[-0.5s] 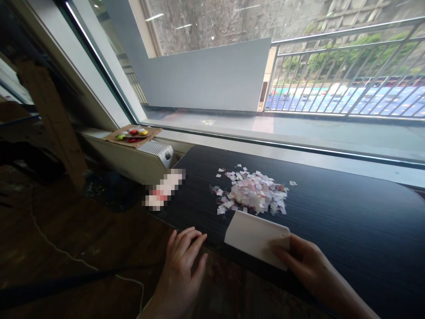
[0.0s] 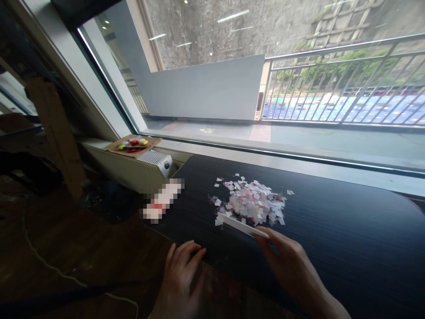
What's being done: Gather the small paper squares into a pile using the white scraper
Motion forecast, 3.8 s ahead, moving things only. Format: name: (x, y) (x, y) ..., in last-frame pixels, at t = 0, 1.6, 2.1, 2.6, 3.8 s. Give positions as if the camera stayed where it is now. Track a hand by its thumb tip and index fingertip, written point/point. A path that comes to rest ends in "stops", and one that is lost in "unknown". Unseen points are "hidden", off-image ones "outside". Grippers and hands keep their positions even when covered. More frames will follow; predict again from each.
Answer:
white plastic scraper: (243, 227) (250, 245) (259, 239) (316, 271) (314, 282)
right hand: (261, 240)/(253, 235) (267, 255)/(259, 248) (280, 255)/(270, 246) (332, 293)/(322, 288) (336, 289)/(328, 293)

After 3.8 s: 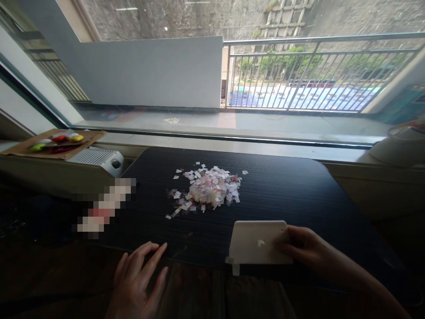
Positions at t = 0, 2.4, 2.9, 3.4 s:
white plastic scraper: (260, 243) hidden hidden (200, 224)

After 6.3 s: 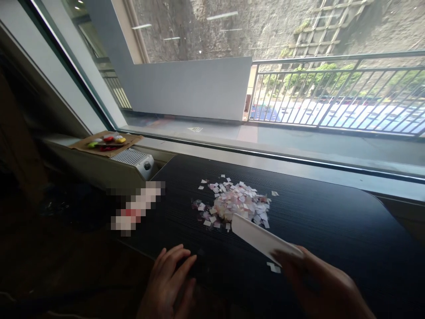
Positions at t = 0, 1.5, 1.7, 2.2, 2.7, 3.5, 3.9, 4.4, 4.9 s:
white plastic scraper: hidden (314, 273) (325, 281) (299, 257) (303, 284) (316, 297) (320, 310) (263, 248) (253, 258)
left hand: (186, 278)/(195, 259) (222, 252)/(231, 241) (208, 262)/(219, 246) (199, 277)/(209, 259) (197, 280)/(207, 261) (194, 280)/(203, 260) (194, 281)/(204, 261) (189, 281)/(198, 262) (186, 282)/(195, 264)

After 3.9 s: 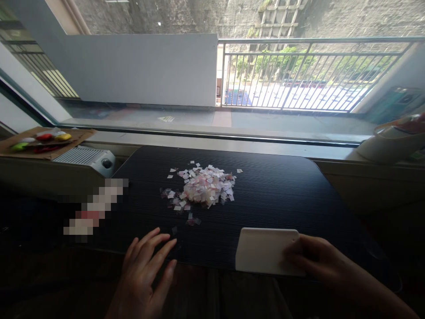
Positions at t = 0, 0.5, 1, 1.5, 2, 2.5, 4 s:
white plastic scraper: (270, 251) (229, 217) (221, 228) (205, 224) (219, 218) (220, 223) (198, 242)
left hand: (168, 261)/(176, 242) (164, 263)/(171, 245) (161, 265)/(169, 247) (156, 268)/(165, 247) (115, 220)/(112, 207) (142, 260)/(146, 240) (148, 265)/(153, 245)
right hand: (284, 253)/(284, 260) (238, 229)/(234, 228) (230, 233)/(228, 232) (216, 226)/(214, 230) (227, 224)/(226, 223) (228, 229)/(227, 231) (210, 242)/(212, 250)

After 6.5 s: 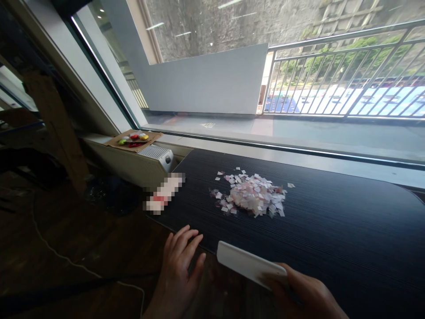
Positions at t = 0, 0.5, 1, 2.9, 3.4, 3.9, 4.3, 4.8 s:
white plastic scraper: hidden hidden (289, 265) (305, 222) (339, 253) (328, 251) (340, 261) (312, 244)
left hand: (201, 253)/(205, 237) (211, 256)/(219, 253) (217, 251)/(222, 256) unknown

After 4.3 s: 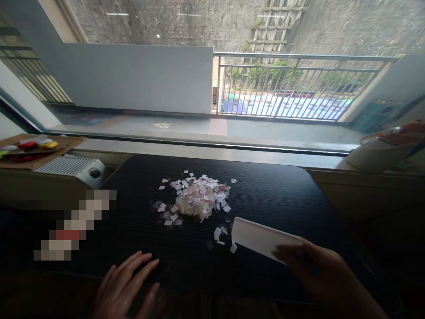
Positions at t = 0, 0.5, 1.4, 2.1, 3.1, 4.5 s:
white plastic scraper: (266, 241) (247, 233) (256, 238) (259, 247) (252, 260) hidden
right hand: (277, 251)/(272, 250) (263, 245)/(257, 246) (267, 248)/(264, 249) (274, 261)/(270, 261) (271, 271)/(267, 274) unknown

